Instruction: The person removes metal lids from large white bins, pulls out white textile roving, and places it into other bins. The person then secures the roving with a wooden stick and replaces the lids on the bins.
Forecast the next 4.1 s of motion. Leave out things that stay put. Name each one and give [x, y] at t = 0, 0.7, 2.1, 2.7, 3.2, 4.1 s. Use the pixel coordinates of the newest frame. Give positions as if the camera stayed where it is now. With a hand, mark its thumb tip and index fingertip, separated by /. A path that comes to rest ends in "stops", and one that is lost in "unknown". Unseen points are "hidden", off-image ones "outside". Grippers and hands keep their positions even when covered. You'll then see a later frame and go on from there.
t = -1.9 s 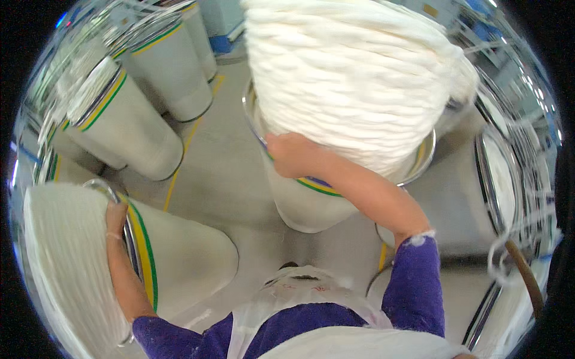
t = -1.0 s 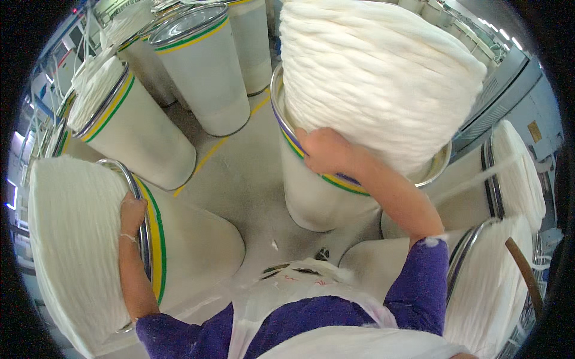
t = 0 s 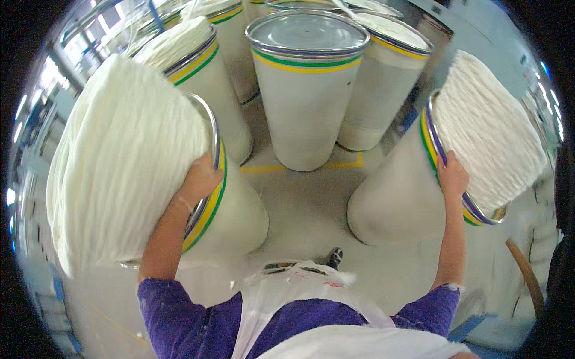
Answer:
white bin heaped with roving: [166, 180] [148, 205] [159, 199] [145, 197] [156, 146] [191, 62]
white bin heaped with roving: [449, 162] [453, 174] hidden hidden hidden [427, 74]
empty white bin with metal top plate: [305, 90] [305, 90] [294, 120] [287, 133] [282, 133] [280, 164]
empty white bin with metal top plate: hidden [298, 22] [298, 22] [298, 22] [298, 22] [333, 42]
left hand: [219, 170]/[213, 160] [202, 218]/[195, 206] [193, 241]/[187, 262] [170, 154]/[170, 161] [289, 156]/[294, 173] [272, 182]/[248, 193]
right hand: [440, 158]/[450, 156] [443, 176]/[456, 158] [296, 40]/[304, 34] [289, 50]/[297, 42] [285, 51]/[286, 41] [307, 55]/[300, 62]

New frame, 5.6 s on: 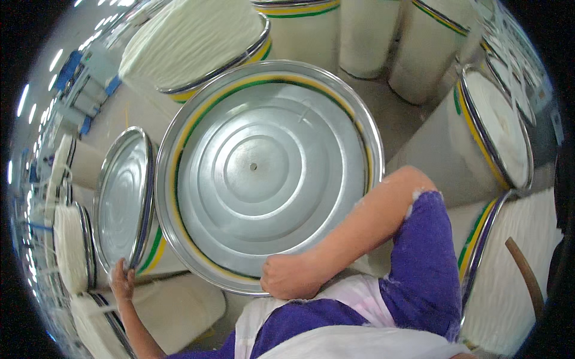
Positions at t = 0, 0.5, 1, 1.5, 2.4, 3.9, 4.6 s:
white bin heaped with roving: [198, 49] [198, 49] [236, 59] [234, 78] [283, 77] [323, 23] [357, 21]
empty white bin with metal top plate: [135, 206] [111, 208] [111, 208] [111, 208] [111, 208] [111, 208] hidden
empty white bin with metal top plate: [270, 180] [274, 168] [277, 151] [291, 128] stops
left hand: [132, 271]/[123, 261] [234, 96]/[235, 81] [245, 71]/[236, 66] [220, 82]/[212, 87] [316, 35]/[306, 25] [348, 75]/[350, 64] [362, 83]/[366, 77]
right hand: [294, 287]/[286, 282] [247, 287]/[239, 277] [330, 162]/[326, 155] [338, 121]/[337, 121] [355, 122]/[355, 121] [351, 60]/[353, 61] [375, 63]/[376, 67]

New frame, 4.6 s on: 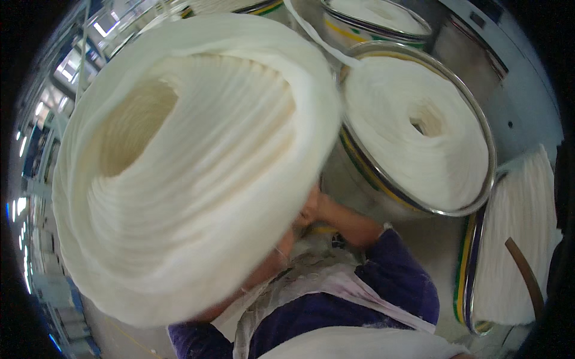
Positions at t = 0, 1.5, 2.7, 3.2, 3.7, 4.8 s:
white bin heaped with roving: [198, 171] [242, 53] [234, 56] [266, 50] stops
coil of white roving: [377, 13] [377, 13] [377, 13] [377, 13] [377, 13] [366, 20]
left hand: [280, 226]/[277, 212] [250, 67]/[251, 58] [253, 85]/[244, 74] [262, 84]/[265, 74] [334, 44]/[334, 43] [349, 25]/[364, 21]
right hand: [282, 207]/[285, 204] [290, 93]/[291, 85] [335, 80]/[335, 73] [318, 34]/[324, 36] [334, 49]/[339, 57] [355, 56]/[356, 58]

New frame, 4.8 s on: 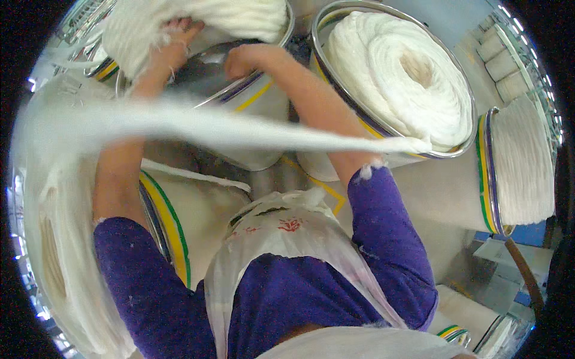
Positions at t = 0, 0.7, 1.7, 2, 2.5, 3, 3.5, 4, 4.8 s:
coil of white roving: [198, 20] [201, 57] [210, 13] [196, 3] outside [195, 10] [217, 55] hidden hidden
left hand: [187, 46]/[200, 24] [258, 93]/[234, 99] [206, 58]/[195, 48] [187, 40]/[185, 30] outside outside [231, 71]/[225, 61] [272, 199]/[273, 194] [288, 206]/[297, 204]
right hand: [231, 83]/[231, 81] [270, 57]/[273, 53] [292, 4]/[291, 3] outside [311, 5]/[308, 7] [366, 225]/[357, 198] [400, 216]/[382, 202] [354, 185]/[341, 184] [332, 211]/[320, 206]

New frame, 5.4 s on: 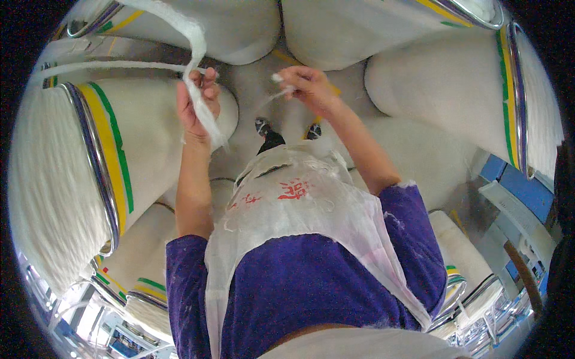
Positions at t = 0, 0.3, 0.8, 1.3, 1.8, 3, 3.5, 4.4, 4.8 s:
loose strand of white roving: [126, 65] [126, 65] [130, 78] [158, 84] [202, 104] [236, 93] [205, 74] [153, 54] [183, 23]
wooden stick: [526, 276] [526, 276] [526, 276] [526, 276] [526, 276] [526, 276] [526, 276] [535, 243] outside
left hand: [182, 85]/[192, 75] [194, 95]/[198, 94] [152, 77]/[148, 74] [123, 96]/[129, 86] [128, 173]/[133, 162] [235, 119]/[179, 44] [250, 85]/[189, 25] [186, 65]/[119, 16] [232, 42]/outside
right hand: [285, 78]/[276, 78] [305, 150]/[301, 146] [297, 162]/[292, 159] [255, 82]/[243, 98] [283, 50]/[279, 52] [287, 66]/[283, 63] [264, 95]/[269, 86] [531, 153]/[550, 126] outside

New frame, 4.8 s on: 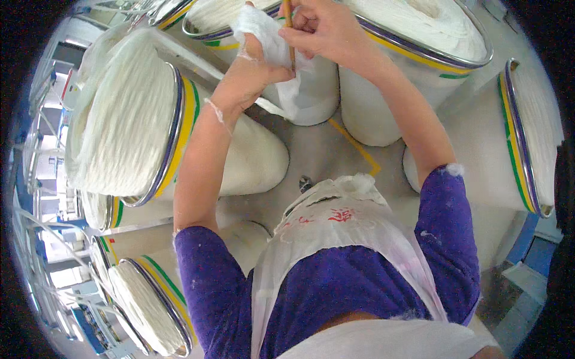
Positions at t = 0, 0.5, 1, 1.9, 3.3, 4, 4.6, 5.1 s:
loose strand of white roving: [274, 58] [269, 54] [278, 95] [262, 112] [217, 86] [145, 31] [139, 40] [139, 40]
wooden stick: [289, 31] [306, 1] [307, 16] [287, 30] [465, 203] [515, 136] [473, 326] outside
left hand: [296, 73]/[277, 27] [294, 58]/[272, 15] [303, 70]/[311, 48] [296, 76]/[302, 67] [212, 85]/[209, 81] [46, 112]/[44, 106] [186, 141]/[192, 124] [328, 137]/[345, 133]
right hand: [294, 33]/[302, 24] [287, 32]/[292, 11] [291, 32]/[291, 16] [282, 36]/[283, 31] [321, 77]/[317, 60] [426, 56]/[414, 23] unknown

